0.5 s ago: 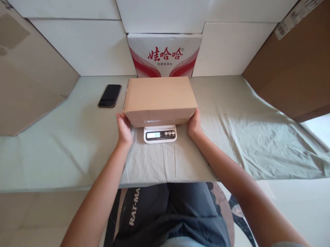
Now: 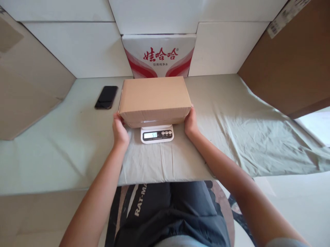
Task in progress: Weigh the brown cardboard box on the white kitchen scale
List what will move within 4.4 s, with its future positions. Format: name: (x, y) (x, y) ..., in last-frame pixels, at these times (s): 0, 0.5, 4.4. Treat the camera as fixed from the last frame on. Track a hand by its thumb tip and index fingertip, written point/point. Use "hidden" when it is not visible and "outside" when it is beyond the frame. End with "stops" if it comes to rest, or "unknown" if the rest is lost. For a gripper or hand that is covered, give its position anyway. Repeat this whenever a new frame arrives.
brown cardboard box: (155, 102) (155, 101) (153, 78)

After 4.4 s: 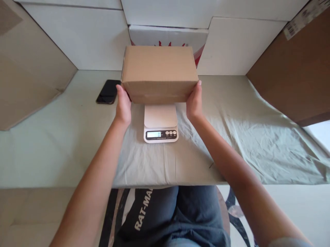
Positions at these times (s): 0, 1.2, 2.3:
brown cardboard box: (160, 74) (162, 98) (161, 97)
left hand: (113, 82)/(135, 81) (119, 117)/(137, 102) (105, 106)/(117, 94)

